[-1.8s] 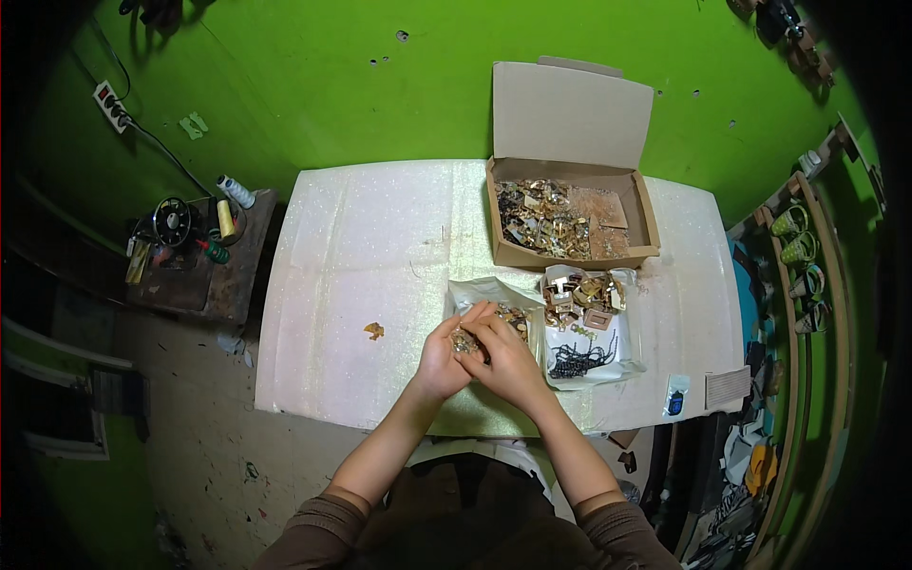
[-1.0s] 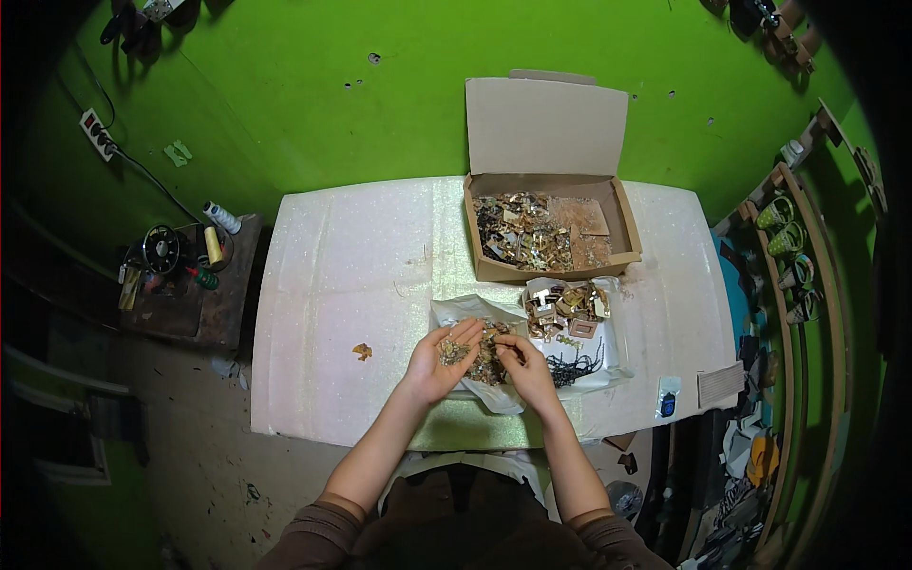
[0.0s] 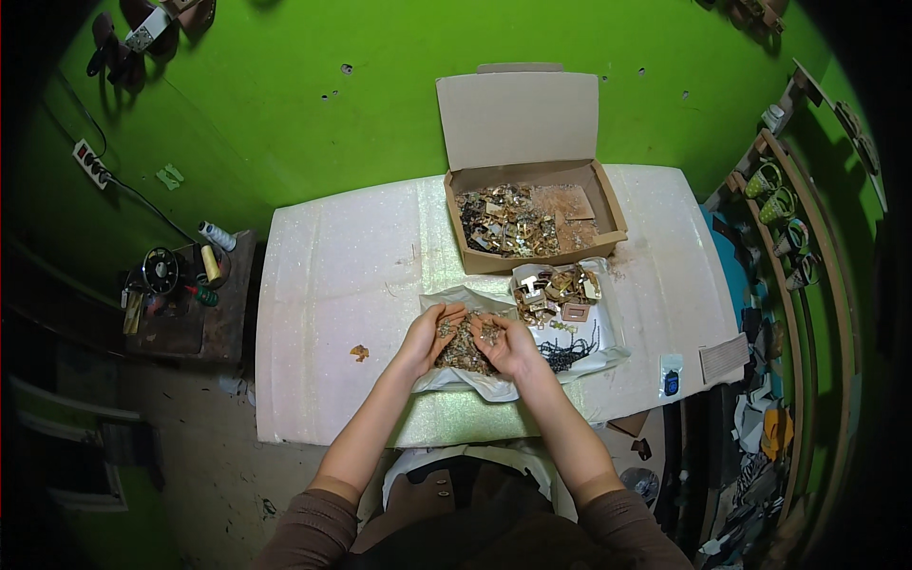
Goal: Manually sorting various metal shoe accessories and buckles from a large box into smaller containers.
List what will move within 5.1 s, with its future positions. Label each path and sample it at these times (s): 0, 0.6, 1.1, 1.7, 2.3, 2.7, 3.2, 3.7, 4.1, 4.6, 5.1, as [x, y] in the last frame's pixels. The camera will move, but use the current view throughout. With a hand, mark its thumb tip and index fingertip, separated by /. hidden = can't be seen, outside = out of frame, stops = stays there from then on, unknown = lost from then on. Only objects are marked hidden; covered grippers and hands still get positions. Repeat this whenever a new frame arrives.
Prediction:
left hand: [440, 303]/[462, 307] [440, 308]/[459, 307] [445, 315]/[455, 299] [456, 338]/[454, 319] [520, 312]/[517, 296] [526, 257]/[519, 244] [517, 229]/[513, 215] [512, 236]/[509, 220] stops
right hand: [490, 317]/[483, 314] [496, 322]/[485, 301] [491, 342]/[480, 321] [502, 347]/[494, 325] [568, 329]/[560, 316] [598, 236]/[590, 229] [534, 236]/[529, 220] [522, 241]/[524, 227] [534, 232]/[533, 227] [560, 199]/[562, 196] [574, 190]/[571, 187]

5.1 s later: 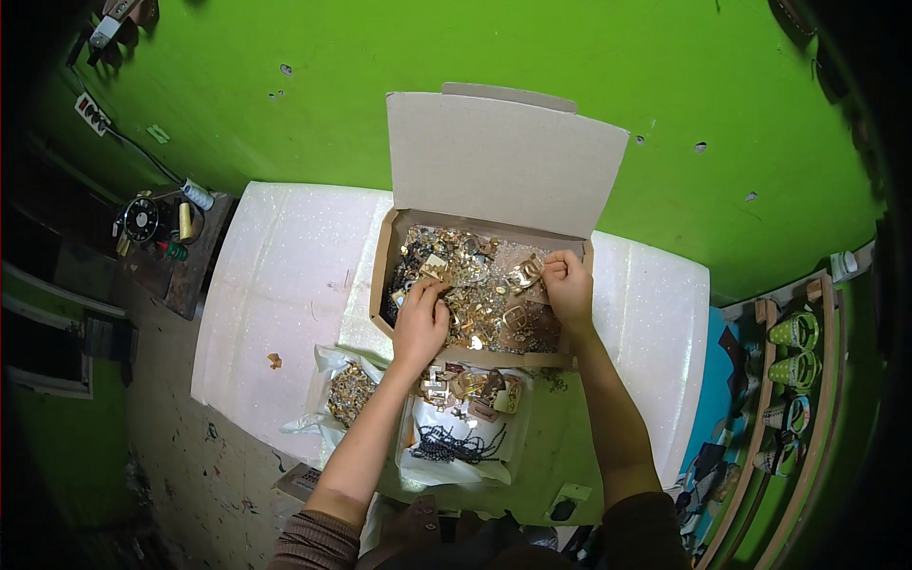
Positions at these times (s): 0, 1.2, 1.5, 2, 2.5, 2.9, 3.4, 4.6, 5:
large shiny gold buckle: [523, 275] [438, 299] [438, 299] [437, 300] [437, 301] [449, 296] [438, 300] stops
handful of mixed small metal shoe ornaments: hidden hidden hidden hidden hidden [472, 278] [439, 295] stops
left hand: [439, 302]/[443, 286] [417, 281]/[443, 268] [417, 281]/[442, 267] unknown
right hand: [550, 268]/[549, 262] [466, 334]/[487, 293] [479, 339]/[489, 297] [473, 336]/[489, 305] [482, 321]/[491, 302] [475, 290]/[477, 273] [485, 320]/[484, 297] [480, 343]/[476, 328] [479, 308]/[480, 294]

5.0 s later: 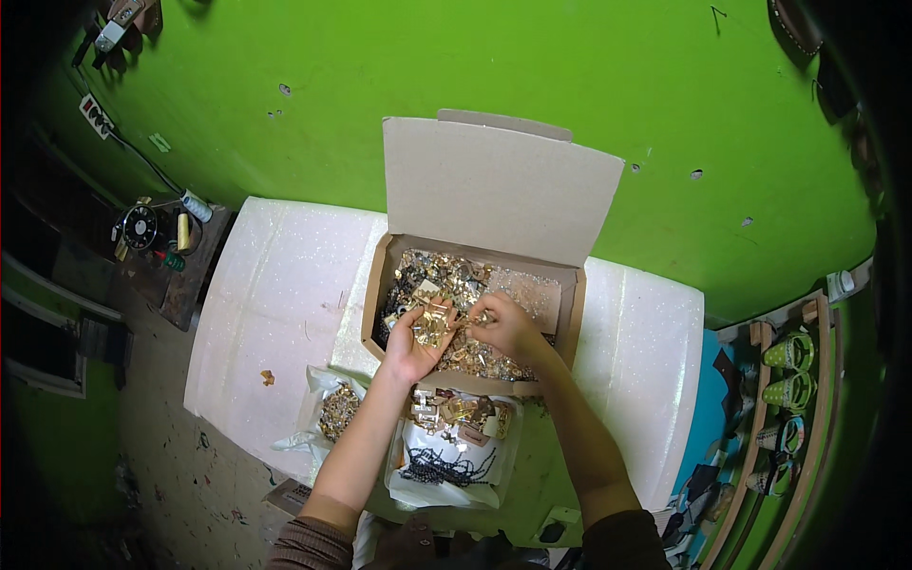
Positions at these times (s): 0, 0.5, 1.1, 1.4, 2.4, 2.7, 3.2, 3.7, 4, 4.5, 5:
large shiny gold buckle: [429, 328] [427, 320] [419, 350] [395, 399] [292, 401] [299, 403] [323, 410] [313, 406] [329, 410] [370, 412] [395, 426]
handful of mixed small metal shoe ornaments: [432, 323] [430, 319] [426, 348] [403, 401] [300, 406] [306, 410] [326, 414] [325, 415] [325, 412] [314, 400] [324, 407]
small flat gold clasp: hidden hidden hidden hidden [304, 430] [307, 432] [329, 434] [324, 432] [321, 430] [312, 419] [322, 426]
left hand: [422, 309]/[440, 299] [412, 303]/[434, 293] [412, 331]/[431, 315] [392, 380]/[410, 367] [295, 387]/[308, 382] [303, 390]/[315, 388] [326, 390]/[345, 394] [329, 390]/[342, 394] [326, 393]/[345, 395] [315, 382]/[330, 379] [324, 389]/[341, 385]
right hand: [472, 334]/[473, 319] [457, 311]/[445, 280] [509, 364]/[511, 331] [482, 405]/[480, 374] [360, 424]/[365, 402] [352, 432]/[352, 410] [311, 423]/[315, 407] [307, 405]/[312, 393] [333, 407]/[338, 391] [371, 415]/[372, 404] [403, 431]/[406, 425]

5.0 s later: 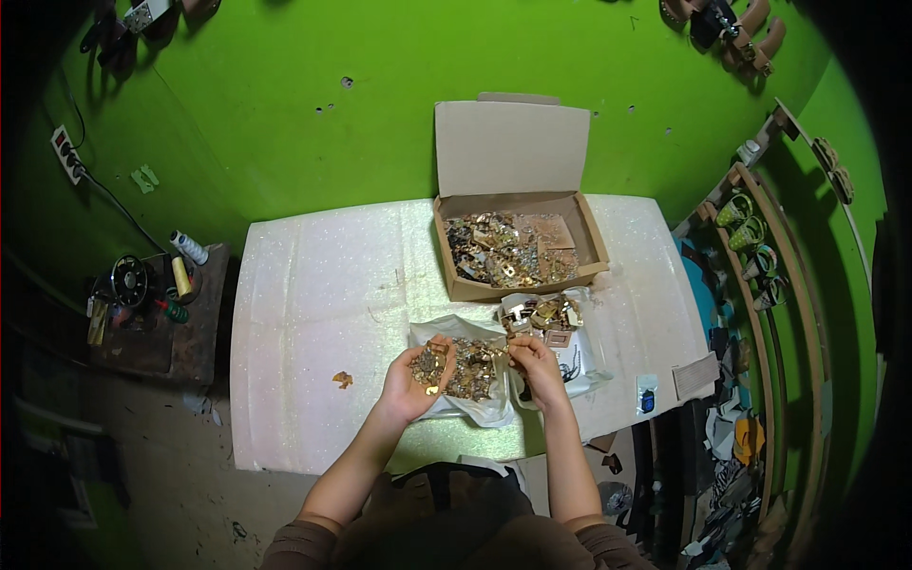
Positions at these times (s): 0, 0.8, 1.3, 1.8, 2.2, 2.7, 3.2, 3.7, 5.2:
large shiny gold buckle: [502, 351] [545, 311] [541, 312] hidden hidden hidden hidden hidden hidden
handful of mixed small metal shoe ornaments: [428, 368] [448, 357] [472, 365] [474, 375] [450, 379] [439, 351] [449, 349] [450, 353] [515, 354]
small flat gold clasp: [432, 389] [456, 380] [486, 383] [486, 395] [460, 400] [470, 385] [480, 369] [490, 352] [571, 324]
left hand: [423, 350]/[439, 337] [439, 342]/[451, 327] [462, 347]/[470, 331] [464, 357]/[475, 338] [438, 361]/[452, 350] [429, 341]/[444, 332] [439, 336]/[456, 326] [445, 335]/[456, 330] [506, 340]/[513, 334]
right hand: [512, 349]/[510, 344] [559, 305]/[558, 300] [552, 300]/[553, 298] [526, 326]/[521, 321] [467, 353]/[466, 350] [465, 340]/[470, 334] [473, 353]/[477, 346] [488, 349]/[493, 343] [576, 332]/[572, 323]

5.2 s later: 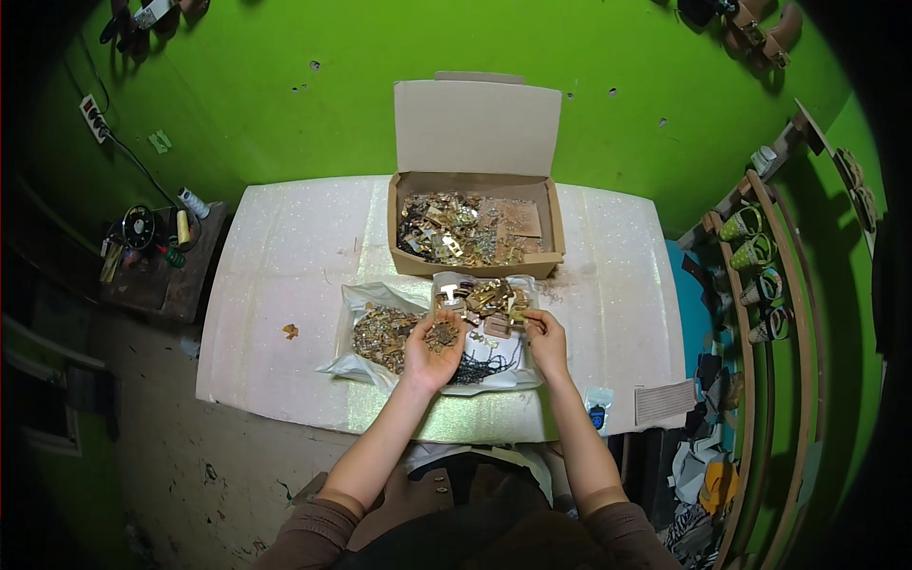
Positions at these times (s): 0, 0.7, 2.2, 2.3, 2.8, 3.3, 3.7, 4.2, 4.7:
handful of mixed small metal shoe ornaments: [440, 335] [451, 344] [366, 341] [361, 340] [357, 335] [356, 333] [354, 334] [373, 322] [389, 324]
left hand: [433, 319]/[442, 315] [442, 329]/[450, 323] [365, 324]/[375, 320] [363, 323]/[373, 320] [355, 318]/[365, 315] [352, 319]/[362, 313] [351, 320]/[366, 312] [369, 304]/[390, 304] [374, 300]/[393, 301]
right hand: [522, 327]/[520, 317] [526, 311]/[524, 301] [374, 341]/[380, 333] [368, 339]/[374, 330] [364, 332]/[368, 326] [401, 340]/[403, 327] [410, 337]/[408, 320] [422, 345]/[422, 334] [406, 325]/[395, 318]

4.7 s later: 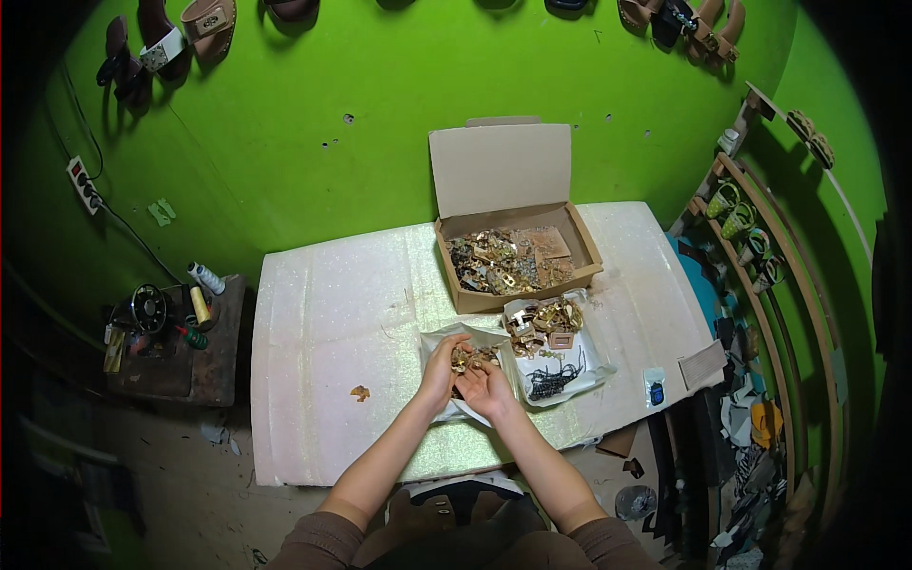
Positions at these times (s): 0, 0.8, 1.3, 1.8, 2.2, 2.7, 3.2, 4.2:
left hand: [452, 339]/[468, 336] [448, 343]/[463, 340] [446, 342]/[463, 339] [445, 349]/[460, 346] [453, 349]/[472, 348] [465, 365]/[471, 347] [484, 351]/[480, 336] [498, 257]/[508, 250]
right hand: [479, 357]/[466, 354] [484, 361]/[475, 359] [487, 361]/[477, 356] [499, 351]/[492, 337] [502, 362]/[495, 347] [492, 378]/[486, 356] [518, 367]/[509, 350] [529, 240]/[519, 240]

